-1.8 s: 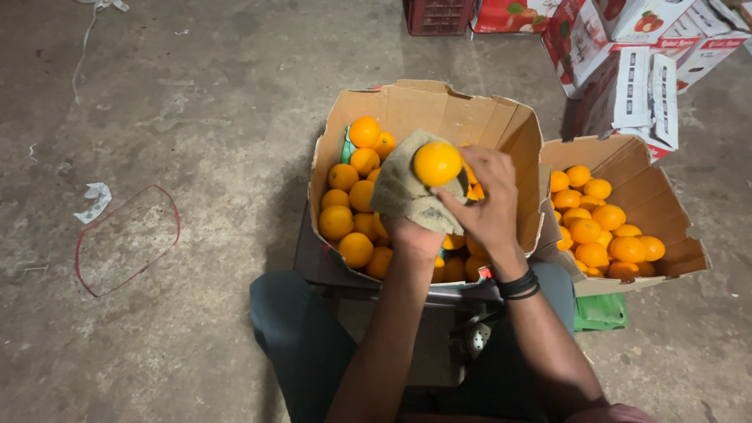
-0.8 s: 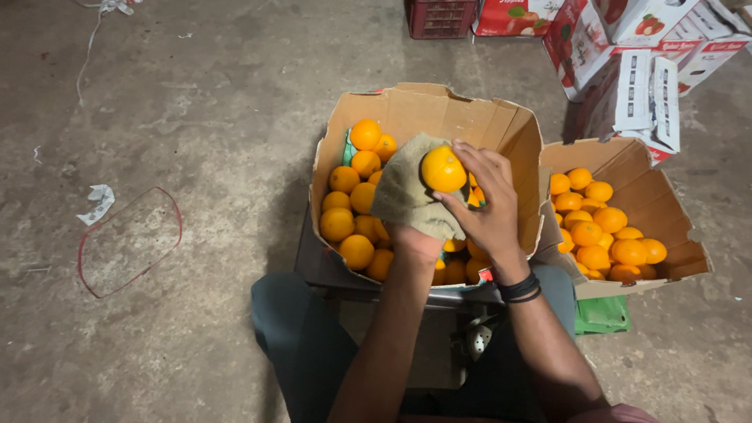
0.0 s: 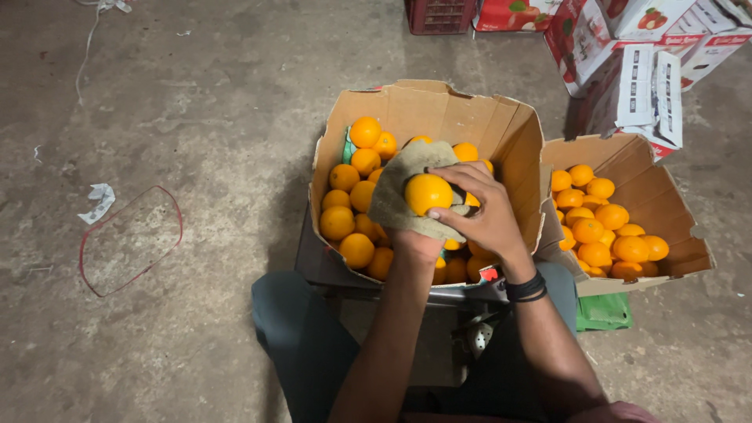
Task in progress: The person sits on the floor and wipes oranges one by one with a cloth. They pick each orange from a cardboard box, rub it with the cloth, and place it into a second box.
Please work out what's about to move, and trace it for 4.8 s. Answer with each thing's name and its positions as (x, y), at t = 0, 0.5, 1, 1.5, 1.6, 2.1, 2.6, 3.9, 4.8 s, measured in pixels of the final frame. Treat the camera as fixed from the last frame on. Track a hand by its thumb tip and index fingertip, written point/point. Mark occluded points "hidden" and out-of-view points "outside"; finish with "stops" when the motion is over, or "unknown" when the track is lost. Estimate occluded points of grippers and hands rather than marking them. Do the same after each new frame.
orange: (429, 195) (432, 192) (429, 193) (429, 191) (433, 187) (430, 192) (431, 192) (428, 195) (452, 169)
right hand: (430, 216)/(435, 172) (431, 211)/(435, 166) (428, 215)/(435, 165) (430, 217)/(437, 166) (430, 212)/(441, 164) (435, 213)/(435, 172) (430, 213)/(434, 165) (431, 206)/(433, 174) (434, 194)/(458, 154)

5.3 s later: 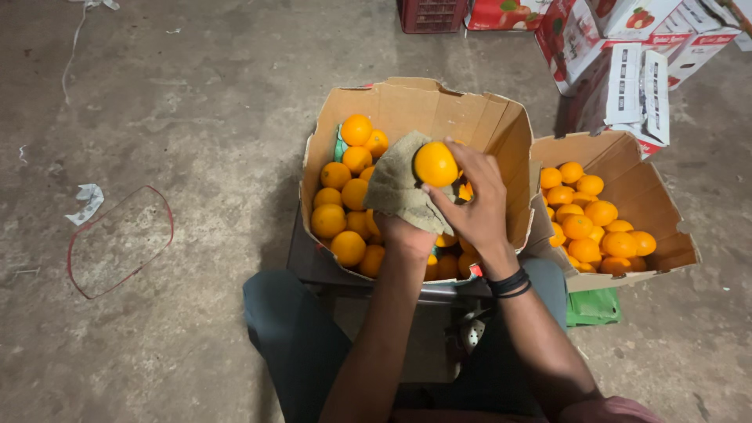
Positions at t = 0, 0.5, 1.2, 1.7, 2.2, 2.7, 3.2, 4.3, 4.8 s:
orange: (436, 165) (433, 163) (427, 190) (436, 189) (434, 193) (440, 192) (449, 170) stops
right hand: (426, 190)/(446, 143) (425, 190)/(444, 145) (420, 207)/(443, 154) (437, 188)/(440, 158) (422, 218)/(431, 168) (439, 200)/(448, 167) (447, 185)/(464, 147) (438, 191)/(459, 150) (438, 194)/(456, 153)

